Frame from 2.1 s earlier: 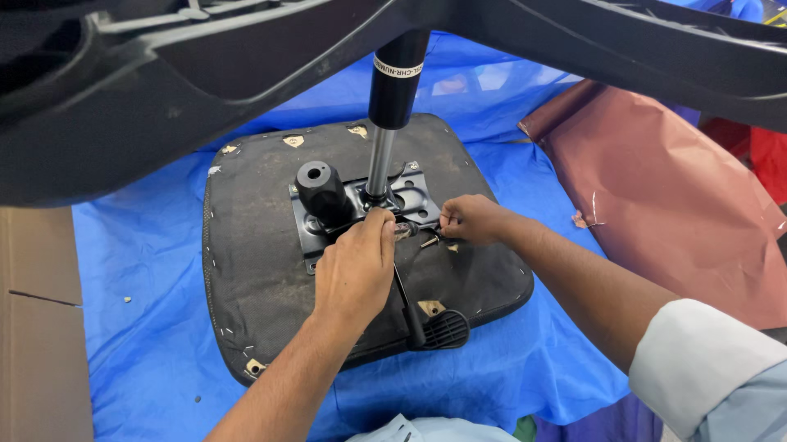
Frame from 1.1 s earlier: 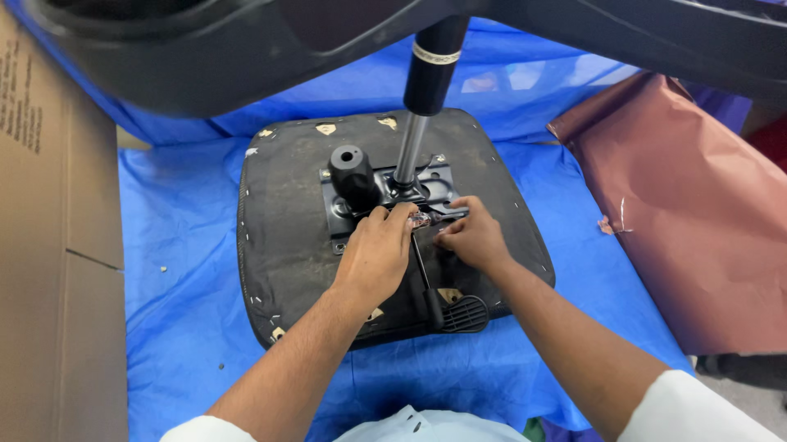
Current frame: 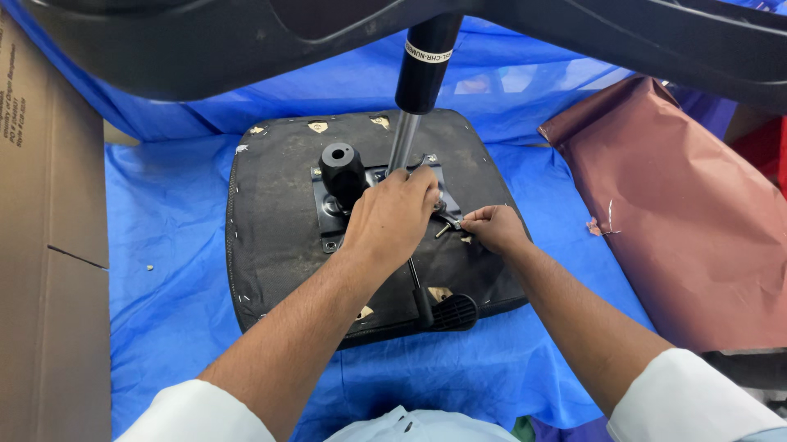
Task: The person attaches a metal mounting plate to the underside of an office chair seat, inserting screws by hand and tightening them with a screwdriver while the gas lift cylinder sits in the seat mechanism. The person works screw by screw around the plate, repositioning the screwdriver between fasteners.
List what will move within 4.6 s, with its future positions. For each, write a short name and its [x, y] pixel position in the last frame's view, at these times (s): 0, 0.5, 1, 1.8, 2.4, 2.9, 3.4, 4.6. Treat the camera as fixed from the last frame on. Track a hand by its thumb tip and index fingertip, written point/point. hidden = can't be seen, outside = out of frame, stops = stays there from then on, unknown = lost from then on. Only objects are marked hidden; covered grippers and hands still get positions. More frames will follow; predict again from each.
left hand: [435, 189]/[426, 191] [460, 187]/[442, 184] [478, 208]/[465, 185] [511, 192]/[512, 176] [472, 199]/[492, 163] [502, 183]/[475, 183] [496, 192]/[505, 176] [504, 195]/[491, 172]
right hand: [466, 224]/[467, 227] [467, 222]/[468, 225] [465, 223]/[469, 213] [464, 229]/[468, 206] [469, 225]/[474, 227] [462, 213]/[464, 205] [459, 214]/[460, 203] [462, 214]/[462, 196]

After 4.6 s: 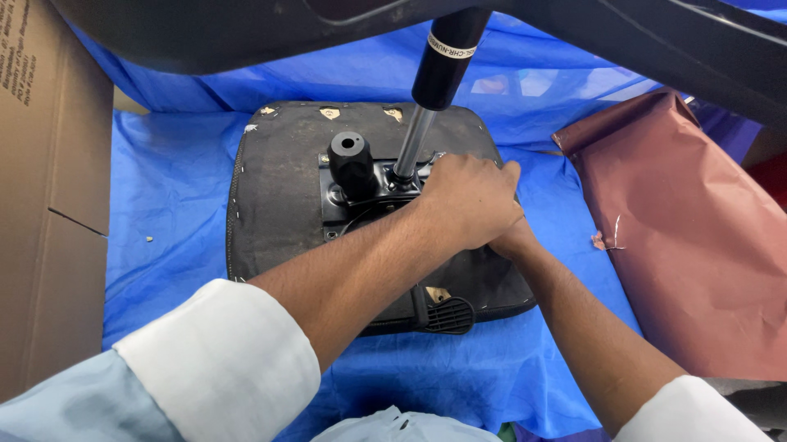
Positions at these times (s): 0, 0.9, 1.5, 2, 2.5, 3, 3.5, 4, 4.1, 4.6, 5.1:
screwdriver with red and black handle: hidden hidden hidden [460, 222] [483, 188] [471, 195] [471, 193] [469, 202] [460, 208] [486, 176] [481, 153]
left hand: [511, 205]/[500, 180] [501, 189]/[499, 169] [505, 178]/[487, 176] [461, 196]/[447, 205] [456, 111]/[433, 93] [447, 108]/[435, 112] [443, 107]/[432, 113] [444, 108]/[430, 110] [444, 108]/[431, 110] [442, 114]/[430, 116] [431, 135]/[401, 94]
right hand: [465, 220]/[467, 201] [464, 244]/[472, 215] [459, 242]/[470, 218] [444, 229]/[443, 217] [485, 212]/[495, 218] [466, 227]/[491, 222] [470, 225]/[495, 219] [477, 226]/[495, 217] [486, 224]/[495, 214] [491, 205]/[498, 209] [471, 185]/[475, 202]

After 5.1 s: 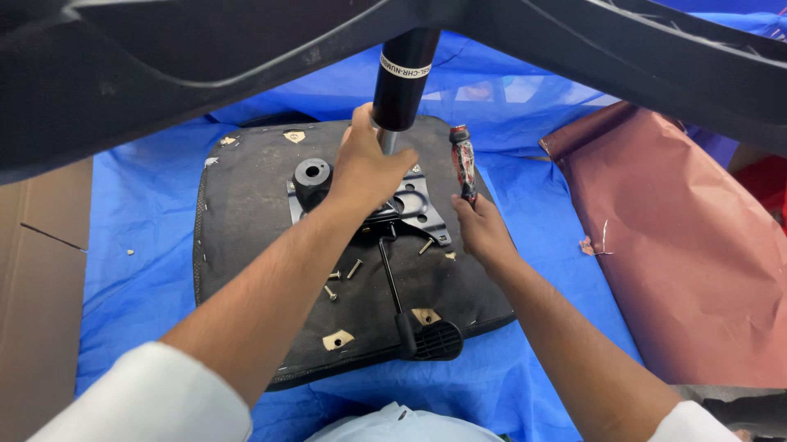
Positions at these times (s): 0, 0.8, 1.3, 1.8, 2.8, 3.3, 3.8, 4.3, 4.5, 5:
screwdriver with red and black handle: [464, 166] [386, 240] [219, 202] [214, 162] [245, 156] [246, 149] [259, 135] [258, 149] [266, 149] [268, 150]
black office chair seat with gas lift and base: [380, 196] [370, 200] [370, 200] [368, 199] stops
left hand: [408, 152]/[377, 110] [421, 249]/[406, 240] [245, 186]/[236, 208] [233, 159]/[218, 162] [256, 155]/[242, 152] [262, 149]/[244, 151] [273, 137]/[246, 121] [249, 108]/[241, 111] [255, 107]/[250, 117] [254, 109]/[248, 127]
right hand: [454, 198]/[459, 215] [397, 272]/[391, 271] [398, 208]/[419, 174] [355, 151]/[364, 152] [364, 126]/[365, 152] stops

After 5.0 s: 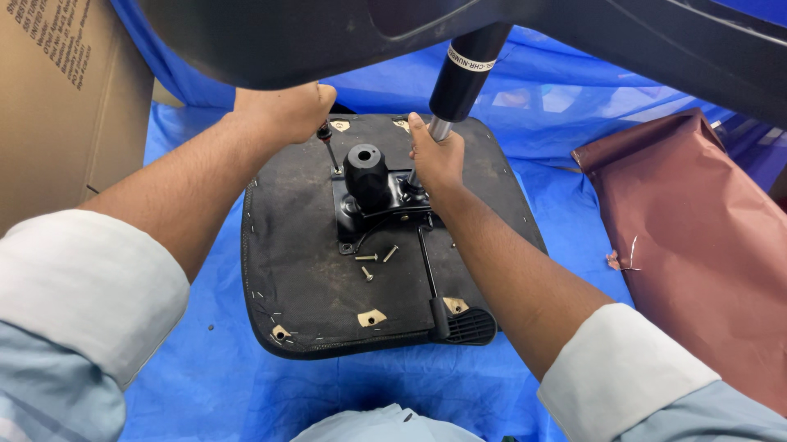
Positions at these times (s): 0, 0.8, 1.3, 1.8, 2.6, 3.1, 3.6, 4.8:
left hand: [316, 89]/[307, 107] [338, 72]/[325, 73] [316, 82]/[311, 93] [327, 74]/[316, 83] [328, 82]/[317, 105] [324, 83]/[310, 89] [329, 85]/[315, 87] [329, 85]/[319, 101]

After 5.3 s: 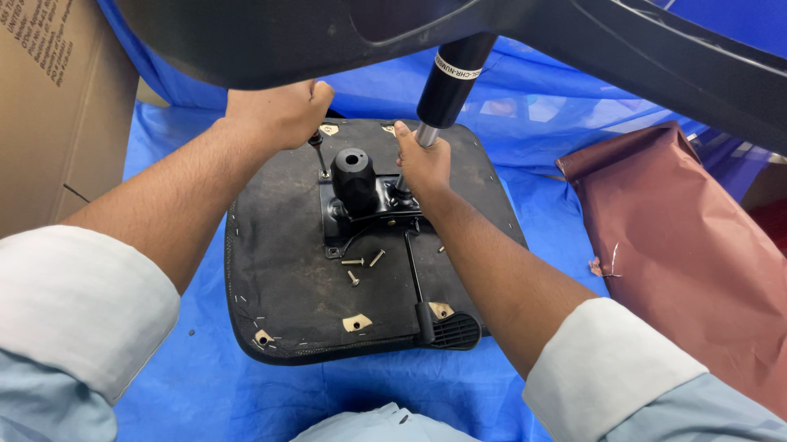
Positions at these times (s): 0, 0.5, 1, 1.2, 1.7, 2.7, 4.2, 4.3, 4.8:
left hand: [319, 87]/[304, 103] [319, 90]/[306, 107] [315, 92]/[304, 104] [309, 91]/[304, 100] [311, 91]/[315, 95] [316, 102]/[303, 94] [327, 98]/[307, 96] [325, 97]/[305, 100] [336, 94]/[318, 92]
right hand: [396, 124]/[403, 152] [397, 125]/[403, 153] [391, 184]/[410, 169] [417, 201]/[429, 187] [436, 235]/[440, 212] [422, 91]/[448, 88] [354, 207]/[384, 161] stops

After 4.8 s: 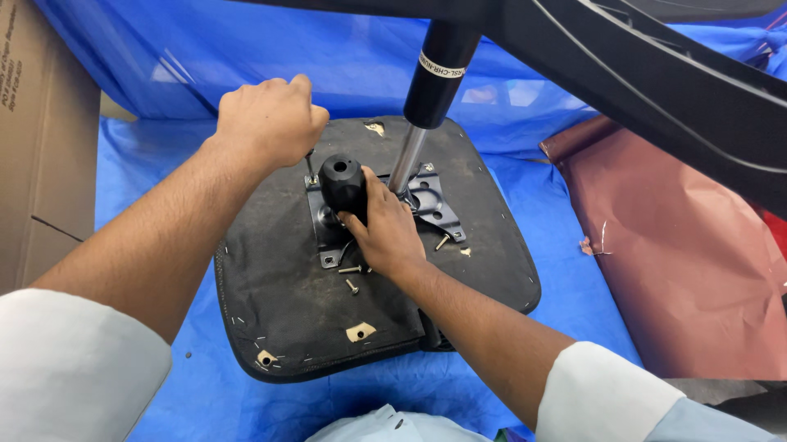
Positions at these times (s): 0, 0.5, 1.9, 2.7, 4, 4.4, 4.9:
left hand: [316, 103]/[297, 103] [312, 95]/[294, 100] [306, 116]/[294, 108] [292, 102]/[278, 96] [308, 98]/[289, 102] [328, 99]/[312, 100] [324, 95]/[306, 103]

